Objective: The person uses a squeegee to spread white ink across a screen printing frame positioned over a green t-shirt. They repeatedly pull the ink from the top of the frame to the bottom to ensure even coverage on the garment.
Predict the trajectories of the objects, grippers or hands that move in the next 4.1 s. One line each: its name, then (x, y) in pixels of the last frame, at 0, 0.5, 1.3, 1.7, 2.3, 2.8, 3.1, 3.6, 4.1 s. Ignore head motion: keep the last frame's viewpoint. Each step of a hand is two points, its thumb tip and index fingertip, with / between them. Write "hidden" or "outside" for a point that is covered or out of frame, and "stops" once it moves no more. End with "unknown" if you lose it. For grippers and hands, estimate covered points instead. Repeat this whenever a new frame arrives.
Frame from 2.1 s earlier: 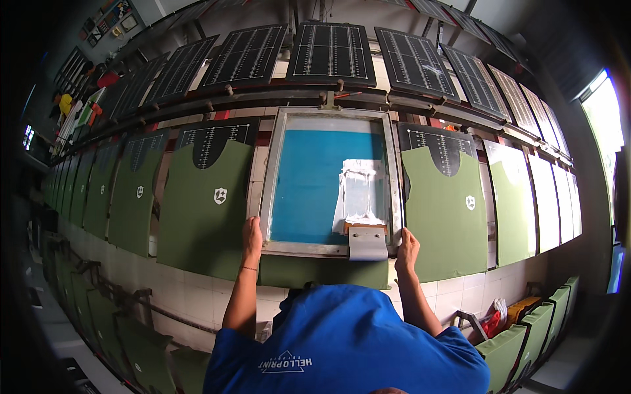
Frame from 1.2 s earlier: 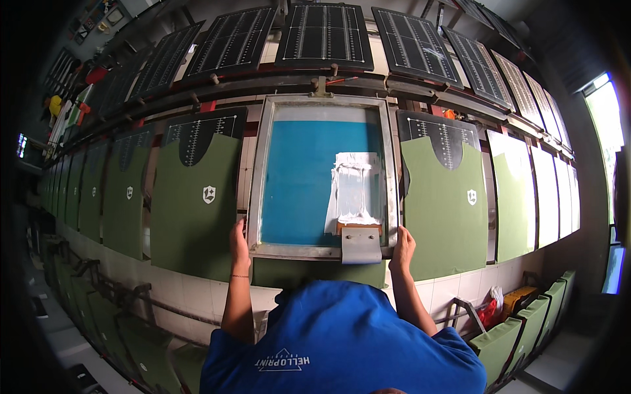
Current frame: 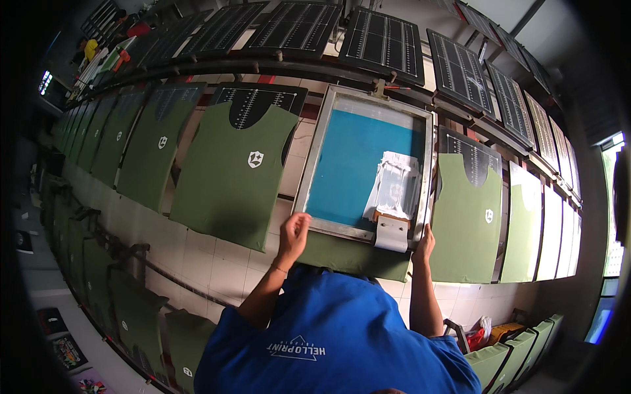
squeegee with metal handle: (391, 230) (391, 230) (400, 189) (401, 163) (387, 232) (399, 172) (394, 212) (395, 195) (392, 215)
left hand: (306, 218)/(308, 218) (355, 257)/(351, 261) (378, 242)/(380, 250) (378, 243)/(381, 251) (374, 246)/(372, 236) (395, 177)/(402, 168) (388, 219)/(398, 207) (389, 202)/(398, 192) (386, 222)/(396, 209)
right hand: (427, 224)/(419, 224) (427, 226)/(421, 223) (409, 197)/(408, 194) (410, 168)/(409, 164) (394, 240)/(393, 229) (409, 176)/(406, 174) (405, 219)/(401, 208) (403, 201)/(401, 194) (404, 220)/(400, 211)

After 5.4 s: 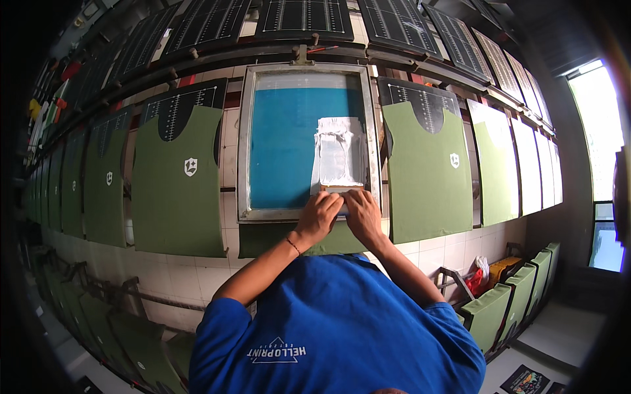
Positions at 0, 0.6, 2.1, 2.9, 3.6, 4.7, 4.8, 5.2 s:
metal screen printing frame with blue mesh: (308, 139) (308, 139) (425, 144) (428, 141) (421, 140) (413, 140) (410, 139) (420, 146)
squeegee with metal handle: (342, 201) (460, 195) stops
left hand: (334, 212)/(341, 199) (243, 187)/(233, 179) (373, 189)/(363, 182) (380, 181)/(368, 175) (371, 184)/(369, 178) (402, 214)/(402, 212) (414, 218)/(414, 216) (425, 229)/(425, 223)
right hand: (351, 209)/(346, 195) (380, 193)/(381, 185) (477, 190)/(470, 192) (474, 183)/(468, 181) (467, 184)/(461, 187) (471, 181)/(464, 179) (475, 182)/(466, 180) (483, 191)/(474, 190)

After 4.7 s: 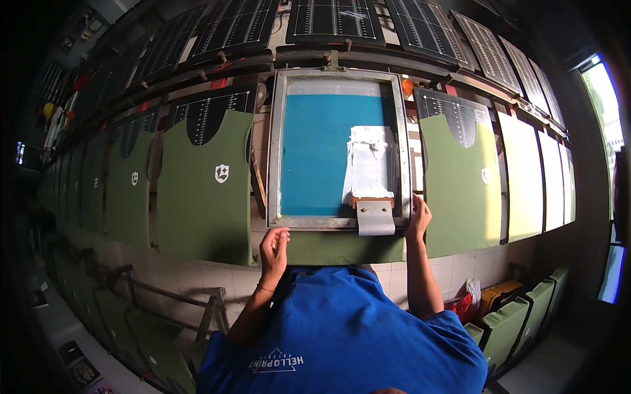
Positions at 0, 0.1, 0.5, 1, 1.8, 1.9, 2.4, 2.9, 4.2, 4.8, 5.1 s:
metal screen printing frame with blue mesh: (338, 147) (338, 146) (364, 153) (394, 154) (387, 156) (383, 156) (338, 150) (335, 148) (339, 148) stops
squeegee with metal handle: (375, 216) (375, 216) (375, 216) (375, 216) (375, 216) (375, 216) (375, 216) (375, 216) (376, 137) (375, 205) (372, 212)
left hand: (283, 233)/(288, 230) (293, 239)/(298, 237) (299, 254)/(302, 247) (286, 254)/(297, 249) (287, 260)/(296, 253) (287, 261)/(297, 255) (331, 257)/(336, 254) (357, 252)/(361, 253) (365, 226)/(370, 233) (367, 232)/(365, 243) (364, 228)/(370, 215)
right hand: (420, 197)/(413, 193) (427, 198)/(418, 195) (443, 209)/(431, 208) (449, 211)/(438, 214) (445, 210)/(435, 211) (452, 211)/(445, 210) (423, 202)/(408, 196) (414, 198)/(402, 194) (386, 146)/(385, 136) (386, 214)/(381, 201) (382, 224)/(378, 210)

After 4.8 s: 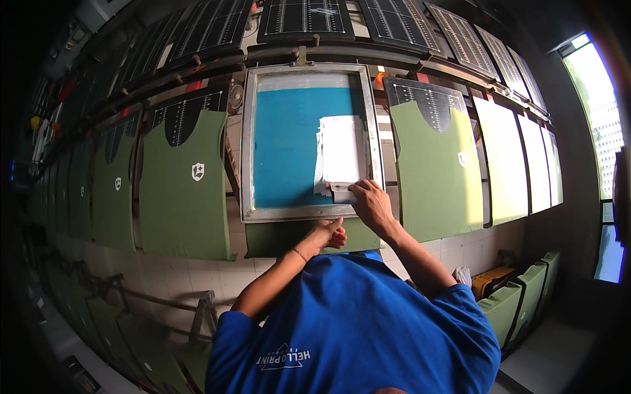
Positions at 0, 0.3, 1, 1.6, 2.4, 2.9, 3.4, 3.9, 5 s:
metal screen printing frame with blue mesh: (311, 140) (311, 139) (311, 139) (311, 139) (311, 139) (311, 139) (311, 139) (309, 137) (441, 142)
squeegee with metal handle: (346, 193) (344, 201) (344, 192) (345, 135) (344, 175) (346, 157) (344, 199) (472, 194) (472, 194)
left hand: (341, 221)/(341, 232) (336, 216)/(340, 203) (335, 203)/(343, 190) (336, 139)/(343, 131) (335, 180)/(342, 169) (339, 165)/(345, 154) (326, 213)/(322, 197) (241, 186)/(237, 185) (381, 184)/(367, 182)
right hand: (359, 201)/(352, 188) (355, 212)/(350, 198) (356, 200)/(349, 188) (352, 137)/(349, 133) (353, 175)/(347, 168) (357, 163)/(350, 154) (352, 223)/(350, 200) (381, 180)/(378, 179) (485, 185)/(479, 188)

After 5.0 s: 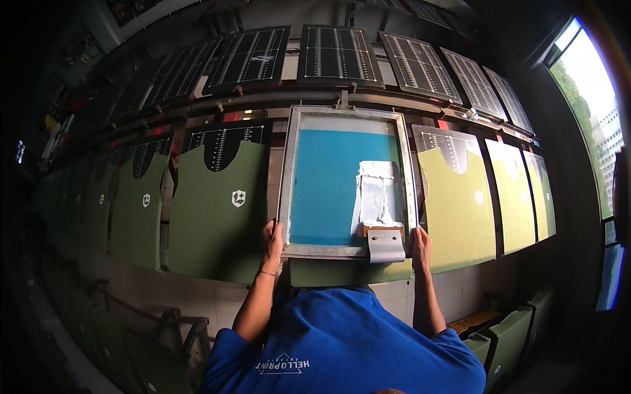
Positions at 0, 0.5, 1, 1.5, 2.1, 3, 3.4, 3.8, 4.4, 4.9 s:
squeegee with metal handle: (385, 243) (385, 243) (385, 243) (385, 243) (385, 243) (385, 243) (386, 237) (384, 211) (375, 165) (382, 227)
left hand: (279, 223)/(274, 221) (283, 221)/(281, 221) (283, 225)/(278, 222) (282, 226)/(283, 227) (280, 223)/(281, 222) (361, 265)/(362, 268) (374, 256)/(377, 260) (371, 246)/(376, 255) (369, 248)/(373, 256) (377, 256)/(371, 267)
right hand: (418, 227)/(411, 230) (418, 219)/(412, 226) (417, 220)/(412, 221) (413, 224)/(410, 223) (415, 225)/(413, 223) (412, 226)/(407, 224) (388, 255)/(387, 232) (391, 217)/(393, 212) (383, 170)/(384, 165) (389, 234)/(386, 225)

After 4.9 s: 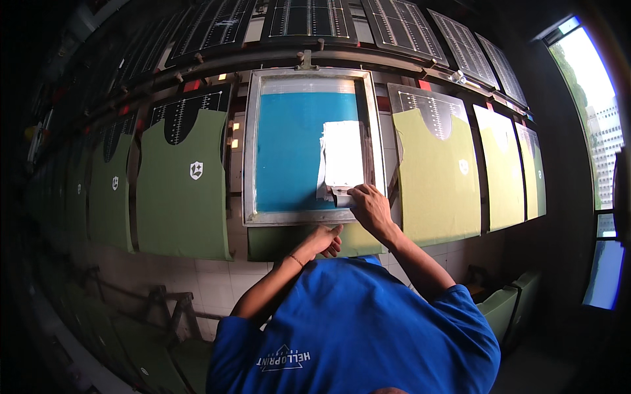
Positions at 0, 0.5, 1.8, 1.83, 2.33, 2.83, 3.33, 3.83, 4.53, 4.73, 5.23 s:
metal screen printing frame with blue mesh: (313, 144) (312, 143) (312, 143) (312, 143) (312, 143) (312, 143) (312, 143) (316, 144) (421, 154) (437, 153) (436, 149)
squeegee with metal handle: (347, 196) (343, 160) (345, 188) (344, 196) (340, 157) (344, 188) (450, 207) stops
left hand: (343, 229)/(337, 239) (338, 167)/(344, 157) (339, 196)/(348, 183) (338, 203)/(347, 190) (337, 161)/(344, 150) (339, 197)/(346, 186) (271, 190)/(261, 180) (243, 187)/(245, 189) (356, 197)/(343, 196) (374, 192)/(367, 193) (382, 190)/(367, 188)
right hand: (354, 204)/(351, 194) (353, 161)/(350, 158) (358, 191)/(352, 181) (357, 198)/(352, 187) (354, 157)/(349, 151) (356, 193)/(351, 184) (370, 208)/(377, 192) (386, 188)/(380, 192) (475, 199)/(470, 207) (483, 195)/(479, 202) (482, 185)/(477, 191)

